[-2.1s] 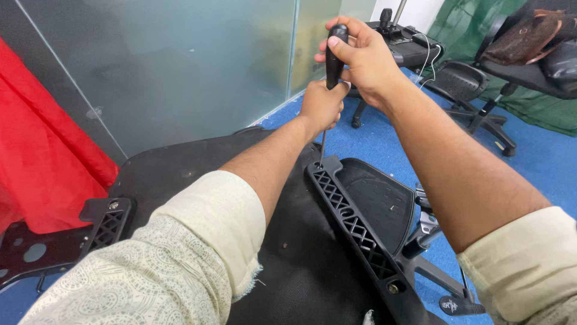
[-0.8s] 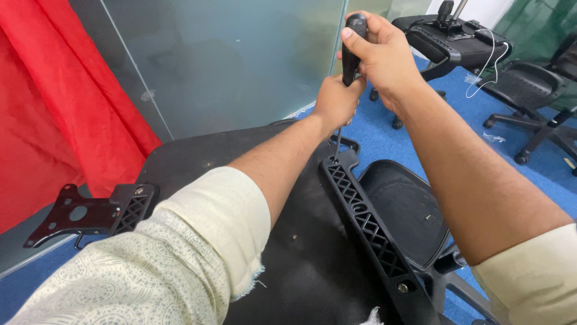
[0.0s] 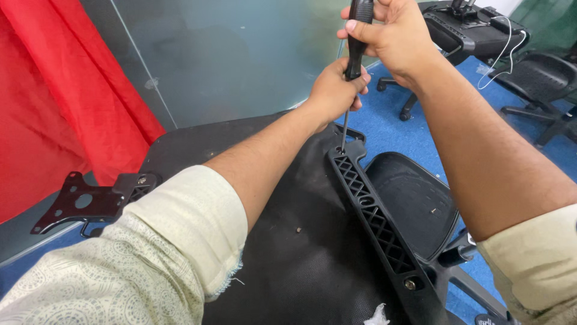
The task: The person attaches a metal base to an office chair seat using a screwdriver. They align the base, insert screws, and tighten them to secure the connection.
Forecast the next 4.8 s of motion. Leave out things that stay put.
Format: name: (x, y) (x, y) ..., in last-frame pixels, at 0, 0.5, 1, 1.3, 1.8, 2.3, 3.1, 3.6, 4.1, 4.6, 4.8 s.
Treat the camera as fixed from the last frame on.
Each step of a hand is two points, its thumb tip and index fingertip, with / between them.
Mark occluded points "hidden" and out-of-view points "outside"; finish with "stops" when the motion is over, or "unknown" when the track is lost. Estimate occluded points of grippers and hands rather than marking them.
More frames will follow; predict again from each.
black-handled screwdriver: (352, 77) (351, 76) (356, 72) (356, 72) (359, 70) (360, 70) (356, 72) (328, 61) (381, 107) (411, 170) (431, 181)
left hand: (368, 75)/(364, 74) (370, 75)/(367, 70) (377, 60)/(370, 75) (377, 59)/(370, 74) (375, 68)/(367, 77) (373, 73)/(365, 80) (365, 68)/(359, 82) (337, 51)/(334, 61) (378, 107)/(371, 115) (375, 162)/(371, 146) (377, 165)/(374, 151)
right hand: (350, 24)/(352, 6) (350, 27)/(354, 7) (354, 23)/(357, 8) (354, 24)/(357, 11) (365, 13)/outside (360, 18)/outside (352, 12)/outside (364, 60)/(364, 47) (403, 138)/(399, 141) (414, 201)/(404, 201) (424, 203)/(417, 198)

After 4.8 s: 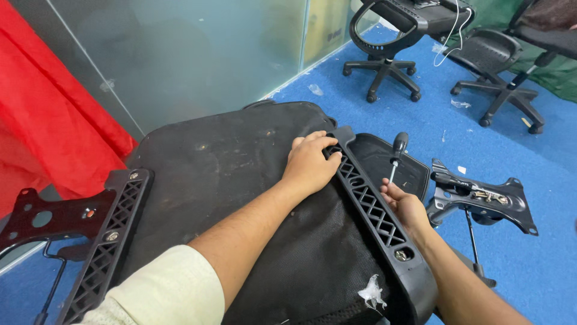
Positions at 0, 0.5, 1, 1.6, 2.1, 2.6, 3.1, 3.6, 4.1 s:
black-handled screwdriver: (395, 164) (440, 204) (443, 200) (440, 203) (435, 192) (436, 191) (436, 185) (425, 176) (425, 176)
left hand: (339, 155)/(335, 142) (348, 162)/(345, 149) (347, 165)/(344, 151) (350, 166)/(346, 151) (351, 166)/(347, 151) (352, 166)/(348, 152) (352, 167)/(348, 151) (344, 167)/(340, 152) (235, 156)/(241, 154)
right hand: (391, 185)/(385, 181) (422, 198)/(417, 195) (429, 188)/(424, 186) (421, 192)/(419, 191) (421, 188)/(415, 186) (424, 187)/(420, 186) (432, 184)/(422, 189) (400, 156)/(394, 162) (311, 132)/(310, 139)

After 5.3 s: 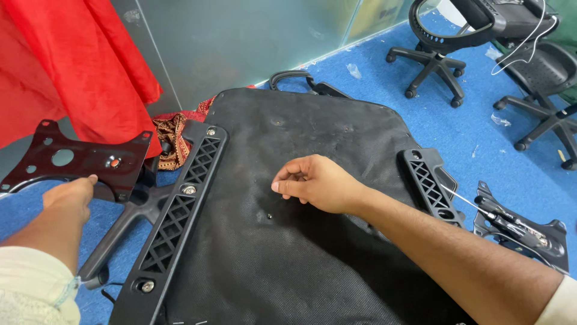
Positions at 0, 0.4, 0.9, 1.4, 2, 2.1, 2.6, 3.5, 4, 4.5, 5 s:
chair base with metal mounting plate and gas lift: (86, 161) (95, 161) (89, 160) (97, 187) (98, 199) (102, 200) (120, 197) (107, 143) (146, 105) (197, 66) (298, 51)
left hand: (95, 176)/(65, 196) (93, 171)/(98, 176) (100, 157)/(100, 157) (106, 184)/(110, 183) (89, 186)/(98, 189) (96, 187)/(105, 191) (127, 182)/(130, 191) (116, 130)/(123, 138) (159, 94)/(164, 96) (213, 58)/(206, 56) (302, 36)/(288, 36)
right hand: (274, 186)/(277, 192) (278, 184)/(278, 189) (285, 175)/(282, 178) (285, 177)/(281, 179) (283, 179)/(280, 181) (282, 179)/(278, 181) (280, 181)/(279, 186) (277, 192)/(277, 193) (283, 204)/(285, 203) (294, 207)/(295, 205) (332, 179)/(325, 177)

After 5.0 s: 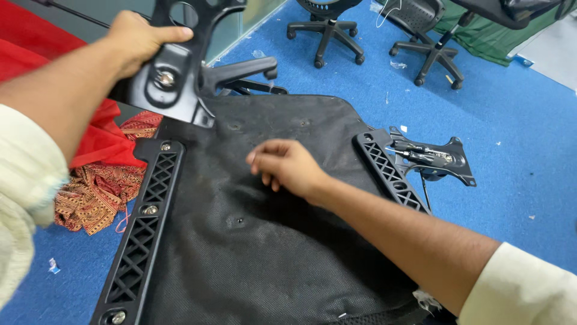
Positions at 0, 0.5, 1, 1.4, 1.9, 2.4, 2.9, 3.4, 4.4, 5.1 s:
chair base with metal mounting plate and gas lift: (174, 50) (249, 61) (287, 76) (281, 91) (275, 96) (281, 111) (287, 116) (293, 133) (267, 153) (266, 142)
left hand: (186, 35)/(174, 39) (263, 52)/(252, 54) (261, 40)/(252, 84) (248, 77)/(246, 107) (245, 103)/(245, 118) (180, 158)/(200, 165) (297, 36)/(299, 61) (336, 31)/(318, 45) (309, 50)/(285, 52) (284, 84)/(272, 51)
right hand: (252, 158)/(248, 159) outside/(305, 18) outside/(310, 11) outside/(320, 23) (335, 26)/(311, 55) (345, 59)/(323, 76) (367, 79)/(342, 99) (397, 145)/(352, 139) (292, 154)/(296, 112) (255, 122)/(254, 114)

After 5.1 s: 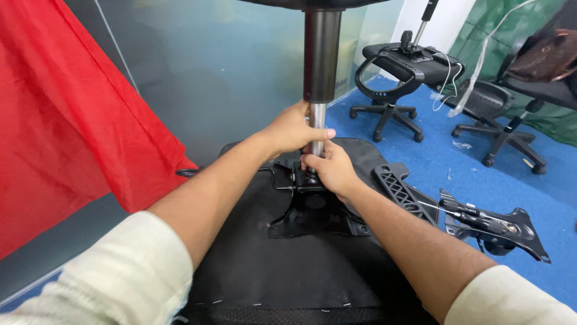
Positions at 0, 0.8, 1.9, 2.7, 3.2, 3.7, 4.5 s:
chair base with metal mounting plate and gas lift: (312, 181) (310, 182) (313, 187) (312, 187) (312, 190) (299, 190) (295, 193)
black chair seat with armrests: (307, 221) (299, 219) (304, 222) (301, 224) (298, 229) stops
left hand: (328, 129)/(321, 107) (225, 182)/(223, 204) (225, 192)/(216, 204) (219, 192)/(187, 199) (282, 182)/(274, 201) (262, 185)/(268, 195) (258, 190)/(265, 199)
right hand: (305, 158)/(305, 152) (298, 150)/(292, 146) (381, 200)/(407, 169) (331, 208)/(338, 191) (323, 208)/(329, 171) (314, 202)/(309, 170) (315, 205)/(308, 172)

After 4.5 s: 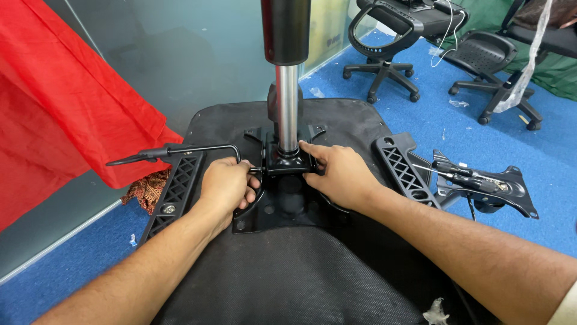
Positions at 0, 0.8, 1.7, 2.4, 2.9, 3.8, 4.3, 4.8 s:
chair base with metal mounting plate and gas lift: (288, 162) (292, 161) (297, 158) stops
left hand: (246, 162)/(253, 172) (253, 158)/(259, 173) (267, 152)/(265, 171) (270, 181)/(264, 177) (264, 195)/(257, 196) stops
right hand: (310, 177)/(301, 140) (313, 174)/(305, 141) (310, 173)/(309, 144) (318, 179)/(326, 153) (322, 187)/(335, 195) (345, 195)/(343, 196) (344, 199)/(345, 202) (347, 202)/(348, 206)

